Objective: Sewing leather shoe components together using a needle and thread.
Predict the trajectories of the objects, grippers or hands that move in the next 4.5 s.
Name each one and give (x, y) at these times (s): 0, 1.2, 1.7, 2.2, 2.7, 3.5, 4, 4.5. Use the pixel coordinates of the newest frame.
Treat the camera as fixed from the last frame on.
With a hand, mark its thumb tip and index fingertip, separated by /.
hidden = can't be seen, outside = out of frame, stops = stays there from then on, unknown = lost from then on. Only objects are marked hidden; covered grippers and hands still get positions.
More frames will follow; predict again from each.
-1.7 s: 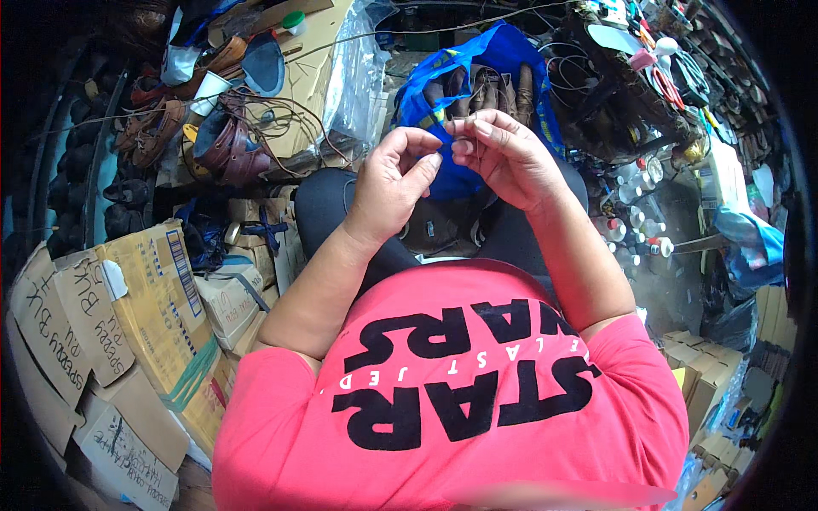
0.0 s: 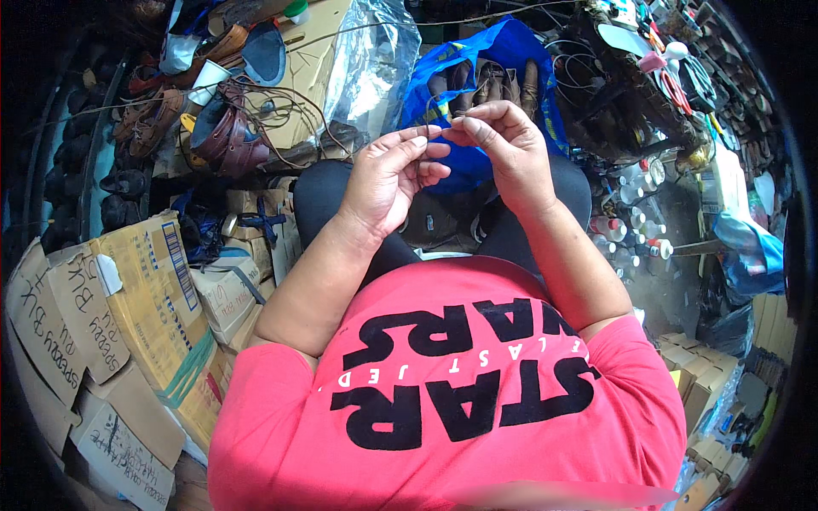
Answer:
right hand: (472, 122)/(468, 116) (483, 131)/(482, 125) (474, 135)/(472, 130) stops

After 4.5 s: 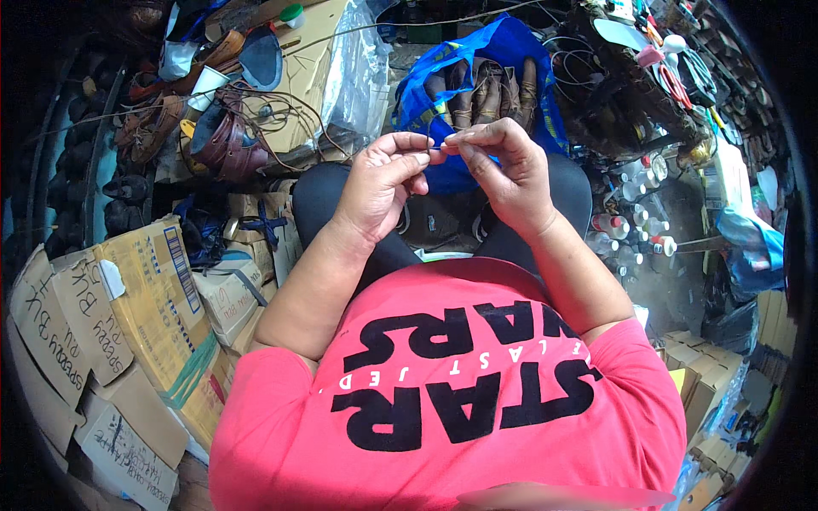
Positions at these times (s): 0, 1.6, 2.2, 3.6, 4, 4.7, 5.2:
needle with short brown cord: (432, 141) (439, 154) (449, 145) (447, 144) (444, 151) (442, 152) (443, 139)
left hand: (423, 155)/(431, 142) (434, 164)/(430, 130) (435, 155)/(439, 146) (432, 165)/(426, 140) (434, 147)/(436, 137) (437, 147)/(436, 143) (433, 135)/(435, 136)
right hand: (464, 149)/(463, 142) (450, 165)/(450, 159) (462, 154)/(459, 147) (454, 148)/(447, 147) (447, 161)/(447, 157) (450, 164)/(452, 153) (447, 148)/(444, 142)

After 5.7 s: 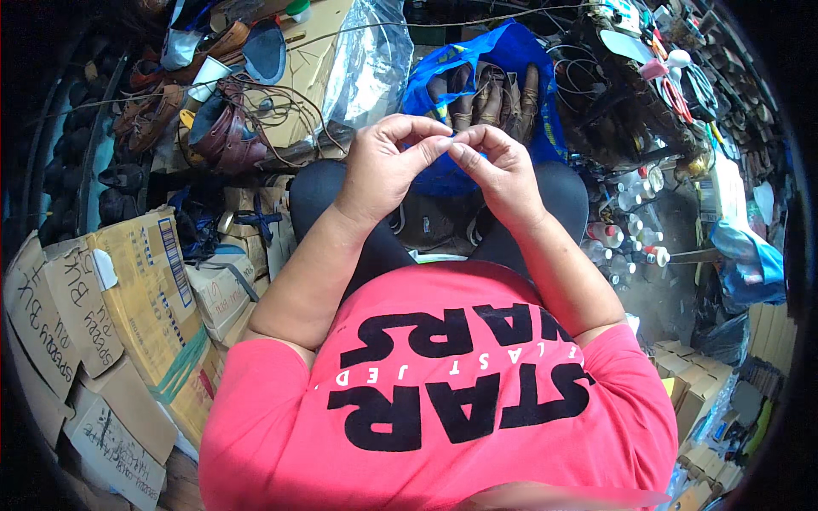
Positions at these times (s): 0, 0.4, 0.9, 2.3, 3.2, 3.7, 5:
left hand: (443, 141)/(445, 132) (446, 138)/(449, 146) (430, 128)/(438, 137) (440, 156)/(445, 146) stops

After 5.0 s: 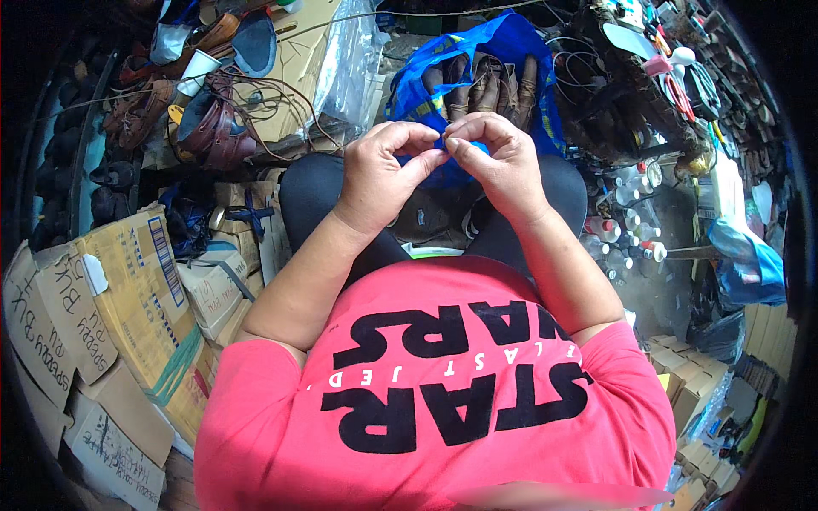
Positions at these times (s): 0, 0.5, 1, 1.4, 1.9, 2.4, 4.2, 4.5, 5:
left hand: (439, 153)/(434, 139) (426, 140)/(433, 126) (432, 143)/(436, 134) (431, 145)/(432, 140) (434, 132)/(435, 128) stops
right hand: (454, 145)/(456, 144) (452, 145)/(454, 144) (452, 147)/(452, 145) (451, 145)/(453, 145) (447, 147)/(449, 125) (442, 143)/(441, 144) unknown

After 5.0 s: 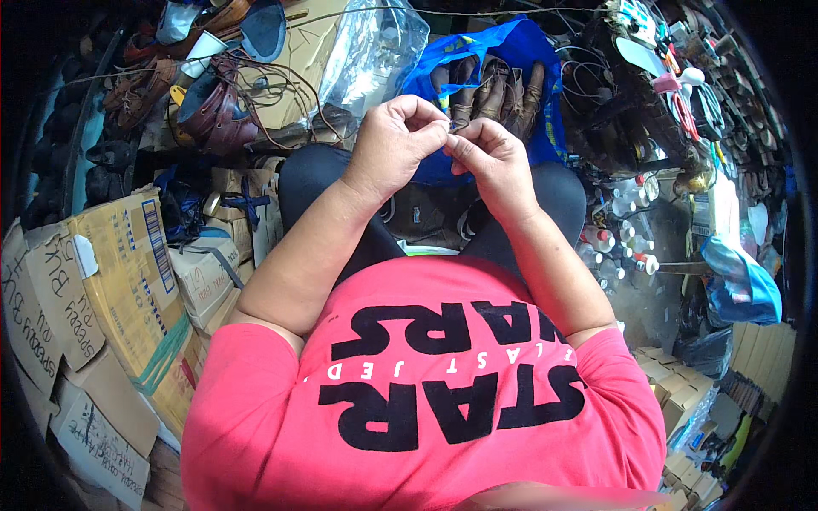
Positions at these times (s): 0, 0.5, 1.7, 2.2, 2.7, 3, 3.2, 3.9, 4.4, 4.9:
needle with short brown cord: (458, 128) (458, 128) (457, 129) (454, 129) (455, 131) (455, 131) (453, 130) (438, 151) (450, 149) (463, 135)
left hand: (446, 126)/(446, 124) (442, 123)/(447, 117) (443, 127)/(447, 122) (439, 126)/(445, 115) (443, 130)/(447, 124) (443, 132)/(444, 132) (445, 129)/(444, 132) (419, 112)/(423, 114) (423, 116)/(428, 124) (449, 129)/(455, 132)
right hand: (448, 140)/(451, 144) (448, 139)/(449, 145) (450, 139)/(451, 144) (447, 143)/(451, 147) (448, 143)/(449, 149) (448, 145)/(448, 150) (448, 142)/(448, 145) (465, 151)/(436, 152) (441, 177)/(437, 163) (457, 146)/(446, 150)

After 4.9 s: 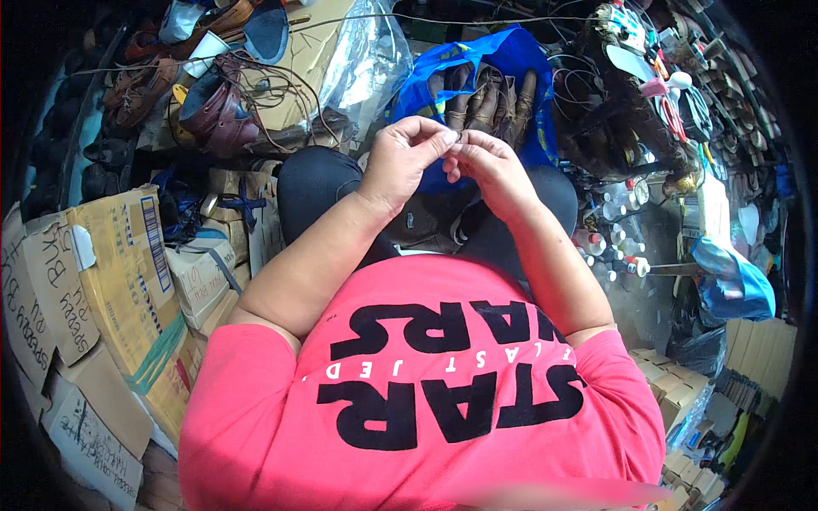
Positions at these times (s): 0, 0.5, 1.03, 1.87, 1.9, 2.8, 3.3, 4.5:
needle with short brown cord: (459, 138) (455, 132) (453, 134) (452, 140) (452, 140) (458, 135) (446, 125) (486, 120)
left hand: (445, 132)/(451, 135) (437, 130)/(448, 126) (438, 134)/(444, 128) (440, 138)/(443, 136) (440, 138)/(443, 137) (441, 129)/(452, 123) (421, 104)/(421, 106) (457, 115)/(458, 119)
right hand: (453, 148)/(442, 153) (458, 143)/(444, 145) (456, 145)/(442, 147) (452, 149)/(441, 153) (451, 149)/(440, 154) (461, 142)/(445, 146) (459, 145)/(446, 146) (499, 128)/(493, 127)

